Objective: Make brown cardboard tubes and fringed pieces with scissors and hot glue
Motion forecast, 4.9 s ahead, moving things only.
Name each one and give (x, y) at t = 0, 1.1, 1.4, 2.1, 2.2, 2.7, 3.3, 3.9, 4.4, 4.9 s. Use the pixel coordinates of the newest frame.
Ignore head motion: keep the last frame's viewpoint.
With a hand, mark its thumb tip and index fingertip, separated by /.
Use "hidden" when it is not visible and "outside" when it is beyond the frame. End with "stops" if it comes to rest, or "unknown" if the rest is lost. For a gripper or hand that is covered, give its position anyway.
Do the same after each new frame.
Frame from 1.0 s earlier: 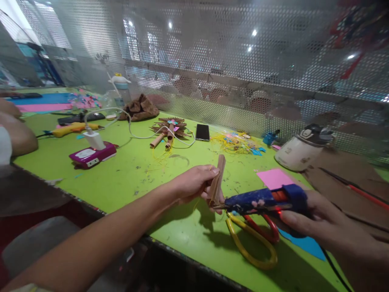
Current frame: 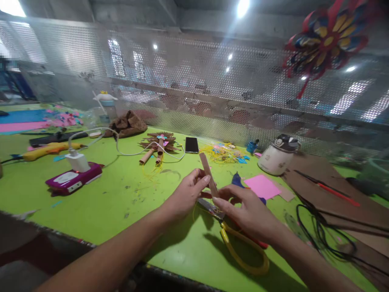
folded brown cardboard strip: (209, 176) (208, 182) (208, 182) (206, 183) (205, 182) (205, 183) (211, 185) (207, 186) (198, 184) (188, 177)
left hand: (215, 177)/(212, 179) (219, 188)/(213, 187) (215, 177)/(210, 182) (214, 177)/(209, 181) (213, 176)/(208, 180) (213, 176)/(207, 180) (217, 181)/(217, 181) (212, 174)/(206, 177) (197, 162)/(201, 164) (193, 157)/(201, 160)
right hand: (213, 199)/(213, 200) (215, 200)/(212, 203) (216, 203)/(215, 207) (213, 200)/(213, 211) (214, 201)/(213, 211) (215, 203)/(218, 217) (214, 199)/(216, 213) (215, 204)/(214, 218) (205, 235)/(204, 245) outside

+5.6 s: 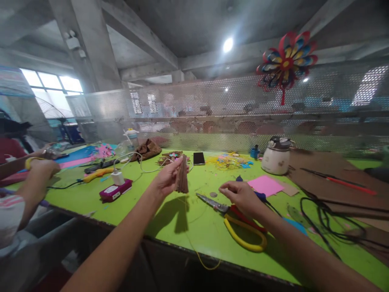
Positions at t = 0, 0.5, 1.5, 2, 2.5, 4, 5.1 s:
folded brown cardboard strip: (182, 175) (185, 178) (191, 184) stops
translucent glue stick: hidden hidden hidden hidden hidden (202, 149) (192, 149)
right hand: (221, 189)/(220, 196) (222, 182)/(223, 198) (222, 161)/(221, 159) (219, 166)/(219, 163) unknown

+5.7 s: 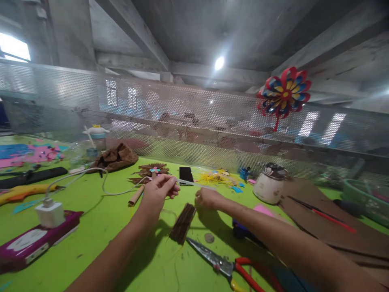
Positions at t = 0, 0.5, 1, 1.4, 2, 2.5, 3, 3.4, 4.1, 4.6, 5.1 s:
blue hot glue gun: (242, 230) (242, 230) (242, 230) (242, 230) (242, 230) (242, 230) (242, 230) (242, 230) (242, 230) (242, 230) (248, 225)
translucent glue stick: (194, 184) (190, 187) (196, 194) (219, 203) (241, 215) (244, 212) (252, 225) (256, 220) (271, 213) (284, 207) (261, 234)
left hand: (178, 179)/(177, 182) (180, 182)/(178, 187) (183, 187)/(182, 191) (218, 202)/(215, 209) (238, 202)/(234, 205) (230, 212)/(226, 215) (245, 240)/(243, 241) (248, 240)/(246, 245) (257, 231)/(253, 243) (240, 224)/(238, 220) (230, 212)/(225, 215)
right hand: (199, 197)/(199, 192) (221, 183)/(221, 179) (231, 182)/(230, 178) (235, 223)/(226, 205) (245, 226)/(241, 240) (263, 213)/(256, 212) (258, 216)/(253, 218) (256, 220)/(251, 223) (267, 210)/(261, 210) (273, 202)/(263, 201) (256, 234)/(253, 223)

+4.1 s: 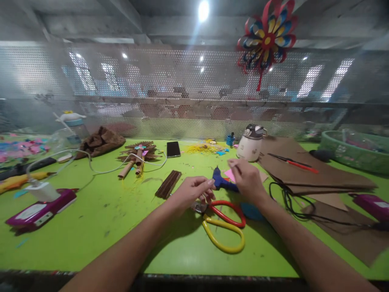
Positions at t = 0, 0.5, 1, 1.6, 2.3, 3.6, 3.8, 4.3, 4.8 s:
blue hot glue gun: (222, 182) (222, 182) (219, 180) (206, 166) (195, 169) (195, 164) (198, 166) (195, 165) (194, 165)
translucent glue stick: (235, 168) (248, 162) (231, 186) (234, 179) (237, 185) (245, 195) (243, 200) (239, 194) (241, 192)
left hand: (216, 182)/(215, 191) (213, 181)/(213, 178) (202, 172)/(199, 176) (219, 183)/(223, 174) (206, 169)/(203, 168) (211, 177)/(203, 167) (213, 181)/(206, 169) (210, 179)/(204, 165) (207, 180)/(202, 166)
right hand: (231, 166)/(227, 167) (238, 159)/(232, 160) (227, 186)/(225, 179) (218, 176)/(221, 171) (227, 178)/(217, 173) (225, 186)/(225, 185) (225, 188)/(226, 193) (233, 194)/(228, 195) (237, 193)/(230, 192)

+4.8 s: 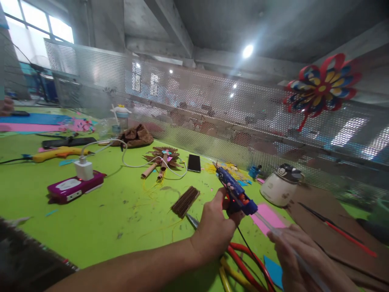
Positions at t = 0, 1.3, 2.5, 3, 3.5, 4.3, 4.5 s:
blue hot glue gun: (236, 192) (236, 192) (237, 193) (236, 193) (237, 193) (240, 193) (246, 202)
translucent glue stick: (288, 247) (293, 258) (287, 259) (302, 255) (306, 254) (261, 226) (265, 234)
left hand: (242, 213)/(238, 195) (243, 216)/(239, 202) (241, 216)/(240, 202) (239, 216)/(237, 204) (239, 215)/(238, 203) (234, 208)/(234, 190) (235, 214)/(240, 194)
right hand: (280, 246)/(272, 241) (272, 237)/(273, 228) (265, 238)/(262, 228) (265, 230)/(262, 224) (266, 227)/(263, 226) (260, 235)/(259, 253) (266, 231)/(258, 249)

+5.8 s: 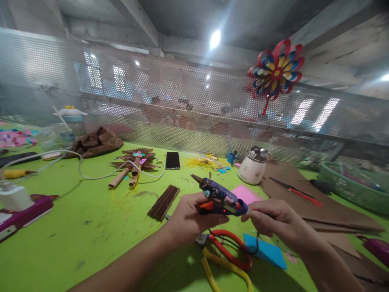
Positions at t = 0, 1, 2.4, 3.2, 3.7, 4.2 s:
blue hot glue gun: (221, 199) (217, 197) (214, 193) stops
left hand: (229, 221)/(234, 206) (229, 224)/(232, 208) (223, 215)/(223, 207) (225, 217)/(223, 204) (220, 218)/(222, 202) (225, 218)/(223, 206)
right hand: (251, 215)/(244, 228) (250, 214)/(245, 227) (250, 219)/(251, 230) (249, 221)/(254, 237) (248, 221)/(259, 241) (247, 220)/(252, 233)

